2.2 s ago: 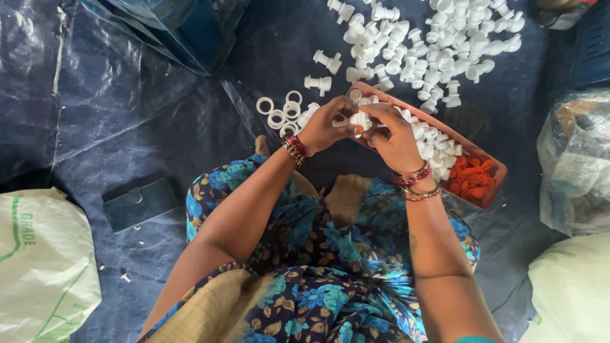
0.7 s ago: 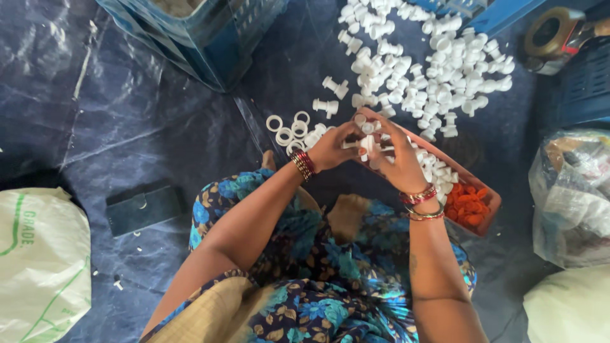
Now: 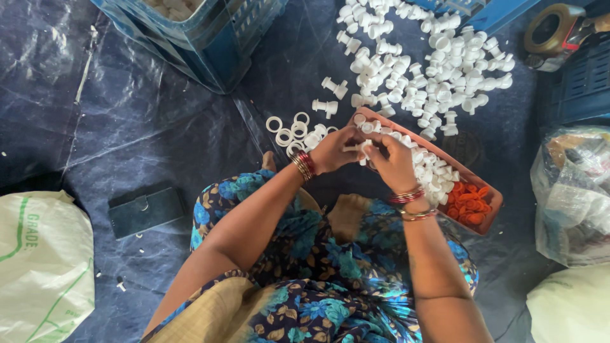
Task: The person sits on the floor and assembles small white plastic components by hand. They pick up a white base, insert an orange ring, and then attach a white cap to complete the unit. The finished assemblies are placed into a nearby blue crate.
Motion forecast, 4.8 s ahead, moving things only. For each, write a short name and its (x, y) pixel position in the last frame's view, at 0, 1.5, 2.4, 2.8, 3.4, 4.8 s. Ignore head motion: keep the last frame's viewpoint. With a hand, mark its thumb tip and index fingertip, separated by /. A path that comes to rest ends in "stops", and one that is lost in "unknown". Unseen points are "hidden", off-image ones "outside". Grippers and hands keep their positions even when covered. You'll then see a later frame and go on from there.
white plastic tap body: (325, 107) (325, 107) (364, 147) (370, 147) (369, 147) (359, 154)
orange ring insert: hidden hidden hidden hidden (462, 174) (365, 152)
left hand: (363, 153)/(362, 139) (354, 162)/(345, 135) (363, 159)/(364, 136) (379, 158)/(370, 145) (374, 162)/(372, 143) (362, 169)/(362, 149)
right hand: (366, 151)/(367, 142) (380, 128)/(384, 130) (362, 156)/(367, 138) (481, 189)/(484, 191) (470, 174)/(472, 173) (368, 159)/(369, 157)

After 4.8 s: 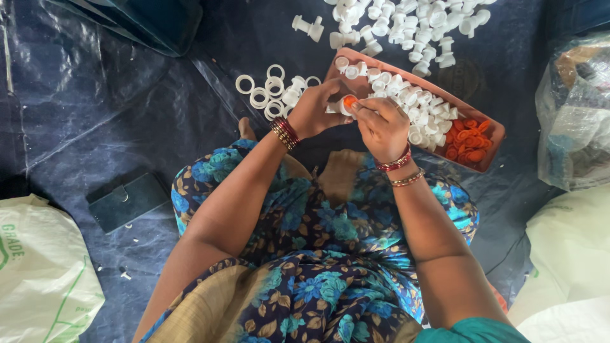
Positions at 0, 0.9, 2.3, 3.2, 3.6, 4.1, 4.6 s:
white plastic cap: hidden hidden hidden hidden (368, 101) (349, 102) (351, 105)
right hand: (355, 110)/(355, 107) (368, 111)/(357, 104) (373, 103)/(370, 96) (369, 116)/(370, 109) (372, 103)/(371, 93) (357, 107)/(359, 98) (359, 111)/(361, 101)

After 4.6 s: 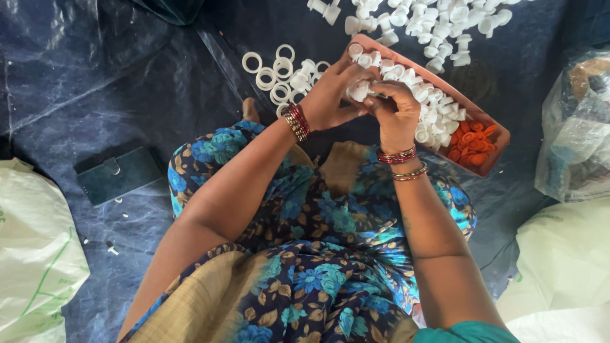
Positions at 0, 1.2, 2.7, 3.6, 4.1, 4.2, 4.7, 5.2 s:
white plastic tap body: (356, 92) (354, 87) (359, 91) (359, 99) (358, 97) (357, 98) (367, 52) hidden
white plastic cap: (361, 91) (370, 88) (376, 92) hidden hidden hidden hidden hidden
white threaded ring: hidden (400, 76) (370, 90) (369, 101) (366, 95) (366, 97) hidden hidden
left hand: (364, 109)/(369, 78) (367, 97)/(371, 75) (360, 102)/(359, 77) (361, 109)/(361, 87) (359, 102)/(355, 83) (359, 102)/(355, 85) (343, 105)/(341, 65) (344, 100)/(337, 76)
right hand: (369, 98)/(372, 87) (396, 88)/(403, 76) (373, 102)/(385, 61) (367, 103)/(379, 71) (366, 97)/(367, 90) (360, 102)/(364, 91) (385, 45)/(395, 38) (336, 23)/outside

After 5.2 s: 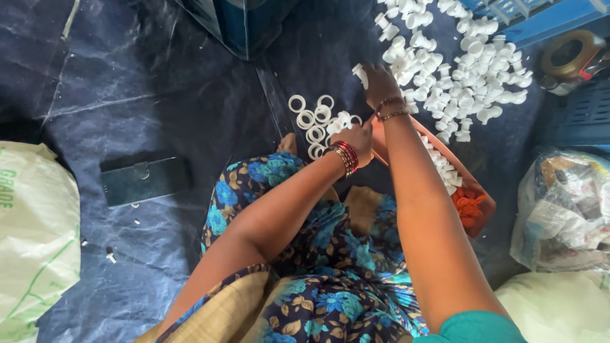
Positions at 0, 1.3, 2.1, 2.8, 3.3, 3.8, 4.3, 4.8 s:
white plastic tap body: (362, 74) (387, 146) (392, 149) (392, 154) (391, 151) (390, 149) (393, 150) (391, 155)
orange ring insert: hidden hidden (424, 154) (405, 155) (400, 152) (398, 149) (400, 150) (399, 156)
left hand: (370, 154)/(366, 133) (397, 162)/(397, 142) (400, 168)/(406, 147) (400, 174)/(409, 152) (400, 169)/(405, 145) (400, 167)/(402, 143) (400, 167)/(403, 145) (396, 169)/(402, 149)
right hand: (366, 89)/(365, 62) (468, 196)/(472, 192) (431, 160)/(437, 158) (411, 166)/(413, 163) (427, 166)/(421, 159) (442, 166)/(443, 157) (432, 158)/(438, 147) (404, 169)/(408, 153)

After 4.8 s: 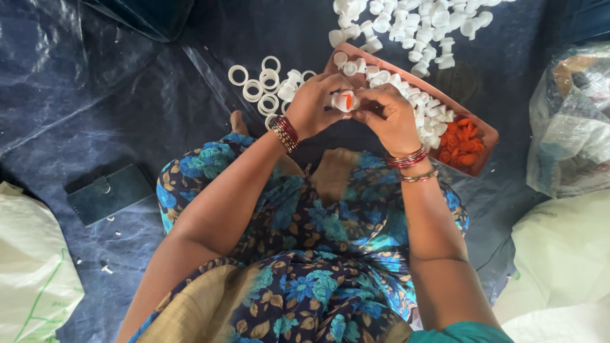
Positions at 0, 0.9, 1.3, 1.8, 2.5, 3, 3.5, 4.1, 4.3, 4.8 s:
white plastic tap body: (341, 101) (329, 79) (331, 86) (336, 94) (343, 94) (308, 61) (316, 63) (342, 88) (341, 93) (342, 97)
orange ring insert: (348, 100) (334, 76) (338, 82) hidden hidden hidden hidden hidden hidden hidden
white plastic cap: hidden (362, 85) (363, 78) (346, 92) (347, 92) (316, 55) (324, 57) (353, 84) hidden hidden
white threaded ring: hidden hidden hidden hidden hidden hidden (309, 114) (369, 81) (354, 90) (354, 94)
left hand: (349, 116)/(349, 92) (345, 90)/(331, 69) (345, 99)/(334, 74) (343, 110)/(338, 80) (345, 107)/(349, 76) (321, 64)/(314, 47) (326, 67)/(320, 50) (349, 97)/(346, 73) (347, 104)/(344, 77) (347, 106)/(343, 85)
right hand: (358, 114)/(358, 95) (360, 90)/(363, 80) (365, 86)/(369, 71) (352, 95)/(355, 83) (357, 94)/(355, 91) (322, 114)/(321, 103) (310, 130)/(304, 120) (371, 95)/(380, 85) (354, 107)/(363, 84) (358, 105)/(362, 70)

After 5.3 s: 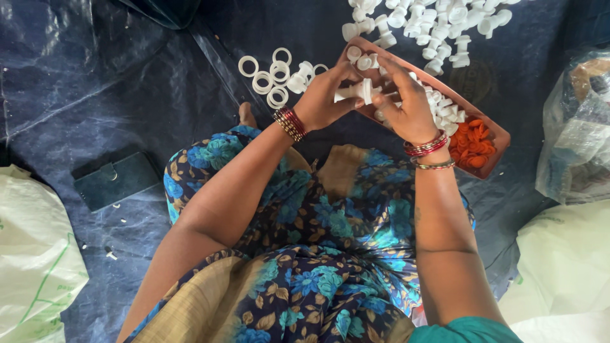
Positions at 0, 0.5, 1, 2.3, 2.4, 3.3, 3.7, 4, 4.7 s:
white plastic tap body: (355, 91) (353, 91) (354, 91) (353, 96) (352, 96) (361, 57) hidden hidden hidden
white plastic tap body: hidden hidden hidden hidden hidden hidden outside outside (358, 71)
left hand: (360, 103)/(357, 81) (358, 103)/(356, 78) (358, 105)/(356, 78) (354, 102)/(350, 85) (351, 103)/(349, 88) (326, 48)/(309, 33) (301, 26)/(289, 25) (321, 36)/(308, 26) (368, 84)/(363, 65)
right hand: (370, 97)/(381, 59) (368, 99)/(374, 64) (368, 101)/(378, 61) (360, 109)/(364, 83) (359, 105)/(362, 87) (372, 53)/(385, 43) outside (363, 10)/outside (501, 114)/(504, 115)

